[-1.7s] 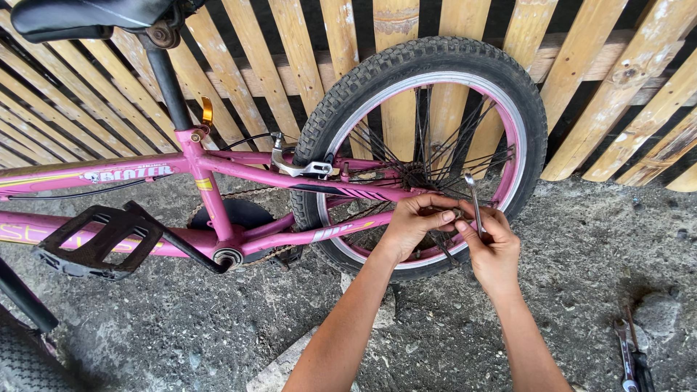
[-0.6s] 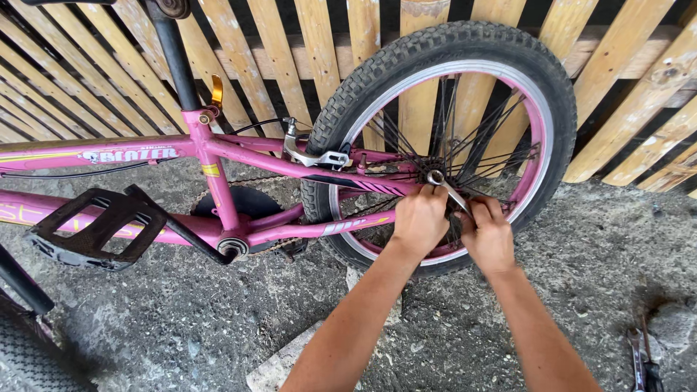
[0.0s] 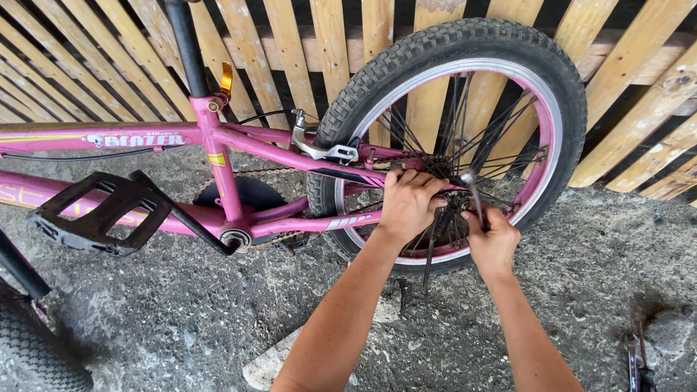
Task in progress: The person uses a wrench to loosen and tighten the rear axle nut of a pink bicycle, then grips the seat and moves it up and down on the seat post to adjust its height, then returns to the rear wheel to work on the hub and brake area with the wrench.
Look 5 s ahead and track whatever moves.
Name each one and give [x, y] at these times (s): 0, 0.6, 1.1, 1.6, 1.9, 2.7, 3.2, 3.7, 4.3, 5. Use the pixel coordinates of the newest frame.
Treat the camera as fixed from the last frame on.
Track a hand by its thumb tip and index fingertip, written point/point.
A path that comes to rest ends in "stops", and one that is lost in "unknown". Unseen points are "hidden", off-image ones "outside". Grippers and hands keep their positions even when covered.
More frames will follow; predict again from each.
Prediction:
silver combination wrench: [478, 207] [526, 264] [529, 210] [514, 221] [475, 239] [515, 170] [454, 245] [435, 232] [423, 208] [473, 216]
left hand: [443, 201]/[445, 186] [446, 199]/[446, 184] [445, 200]/[446, 185] [443, 200]/[444, 185] [442, 201]/[443, 186] [438, 203]/[442, 187] [440, 205]/[442, 189] [443, 203]/[445, 184] [417, 209]/[414, 206] [523, 153]/[524, 149]
right hand: [466, 214]/[475, 210] [522, 254]/[507, 258] [524, 215]/[519, 207] [506, 224]/[500, 222] [469, 236]/[461, 236] [504, 192]/[509, 188] [451, 237]/[444, 252] [437, 226]/[420, 227] [443, 196]/[430, 194] [498, 191]/[483, 171]

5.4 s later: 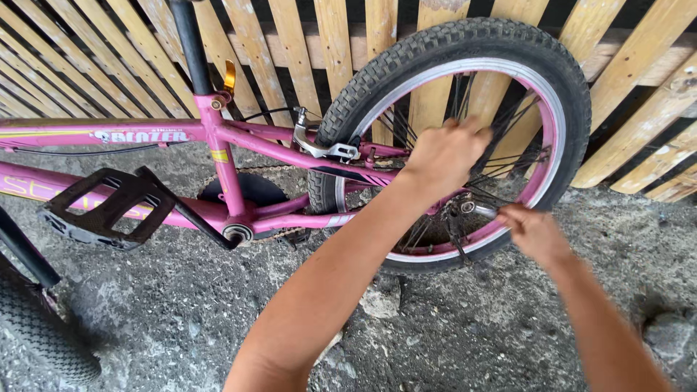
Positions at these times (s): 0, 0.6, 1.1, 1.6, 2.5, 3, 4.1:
silver combination wrench: [505, 220] [426, 234] [469, 206] [523, 172] [443, 234] [414, 218] [461, 245]
left hand: [456, 165]/[476, 141] [406, 257]/[399, 264] [467, 187]/[463, 167] [445, 224]/[433, 218] [431, 248]/[422, 232] [398, 233]/[386, 231] [447, 279]/[422, 265]
right hand: [498, 215]/[490, 215] [436, 223]/[422, 227] [470, 222]/[464, 206] [504, 198]/[503, 193] [443, 227]/[433, 238] [439, 208]/[423, 218] [462, 240]/[454, 239]

